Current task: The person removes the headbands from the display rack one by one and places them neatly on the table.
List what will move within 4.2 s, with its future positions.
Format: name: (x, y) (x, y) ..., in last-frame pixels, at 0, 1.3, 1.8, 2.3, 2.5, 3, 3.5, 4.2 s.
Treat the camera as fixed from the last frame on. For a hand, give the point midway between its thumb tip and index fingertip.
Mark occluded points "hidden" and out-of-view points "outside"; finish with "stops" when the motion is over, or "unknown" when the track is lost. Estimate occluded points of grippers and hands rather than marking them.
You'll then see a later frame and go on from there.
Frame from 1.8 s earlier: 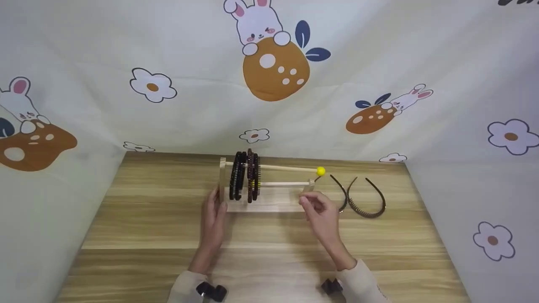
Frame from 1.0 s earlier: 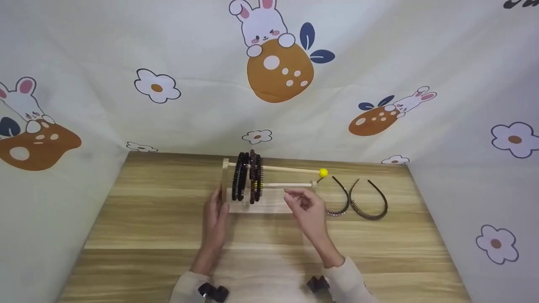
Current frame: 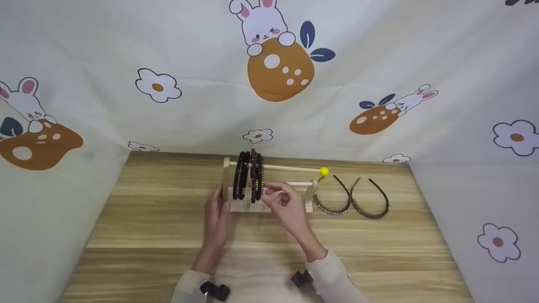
black toothed headband: (259, 177) (262, 174) (265, 174) (270, 173) (273, 172) (276, 171) (280, 169) (285, 166)
right hand: (260, 193) (256, 193) (260, 192) (268, 188) (271, 187) (276, 186) (279, 182) (286, 178)

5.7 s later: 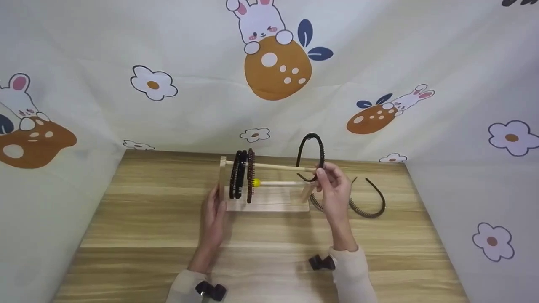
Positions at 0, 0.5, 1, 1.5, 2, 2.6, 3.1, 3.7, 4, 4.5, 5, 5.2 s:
black toothed headband: (312, 157) (320, 155) (330, 156) (338, 159) (347, 164) (358, 174) (364, 183) (377, 190) (385, 196) (401, 199) (405, 200) (406, 200)
right hand: (314, 171) (322, 170) (333, 170) (340, 174) (349, 181) (361, 190) (363, 203) (376, 214) (386, 219) (404, 224) stops

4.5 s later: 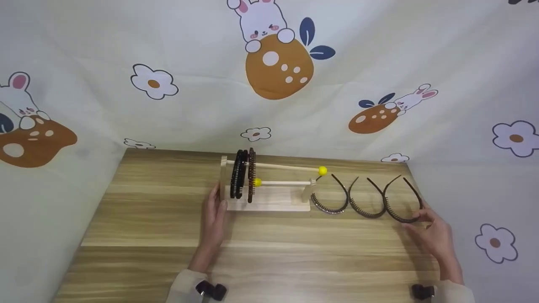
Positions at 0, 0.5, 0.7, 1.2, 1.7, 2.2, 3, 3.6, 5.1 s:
right hand: (406, 225) (408, 224) (409, 225) (409, 224) (407, 226) (407, 225) (407, 217) (386, 203) (304, 202)

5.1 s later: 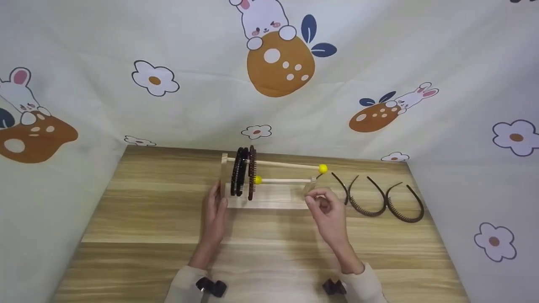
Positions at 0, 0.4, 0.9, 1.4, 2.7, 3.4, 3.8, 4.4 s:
reddish-brown toothed headband: (252, 173) (252, 173) (252, 173) (252, 173) (253, 171) (258, 170) (262, 168) (266, 167)
right hand: (305, 199) (290, 196) (272, 190) (263, 184) (247, 186) (254, 182) (258, 180) (263, 178)

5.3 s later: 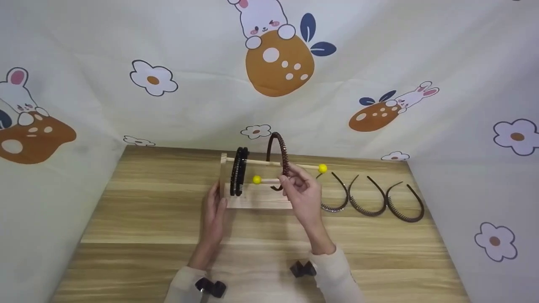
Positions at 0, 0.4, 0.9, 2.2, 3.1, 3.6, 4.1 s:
reddish-brown toothed headband: (279, 161) (290, 158) (304, 156) (326, 153) (343, 159) (353, 167) (358, 176)
right hand: (279, 174) (291, 171) (305, 167) (331, 166) (345, 173) (352, 183) (354, 194)

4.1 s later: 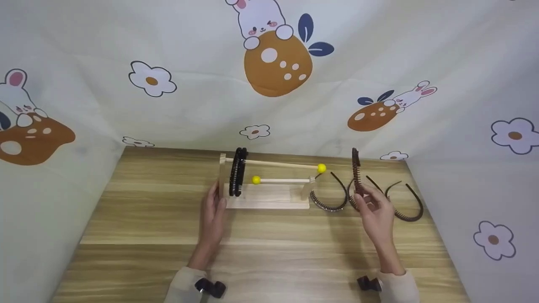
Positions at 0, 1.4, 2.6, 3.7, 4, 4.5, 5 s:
reddish-brown toothed headband: (357, 175) (341, 204) (334, 237) stops
right hand: (353, 193) (348, 232) (342, 265) (343, 265) (341, 263) (338, 241) (329, 223)

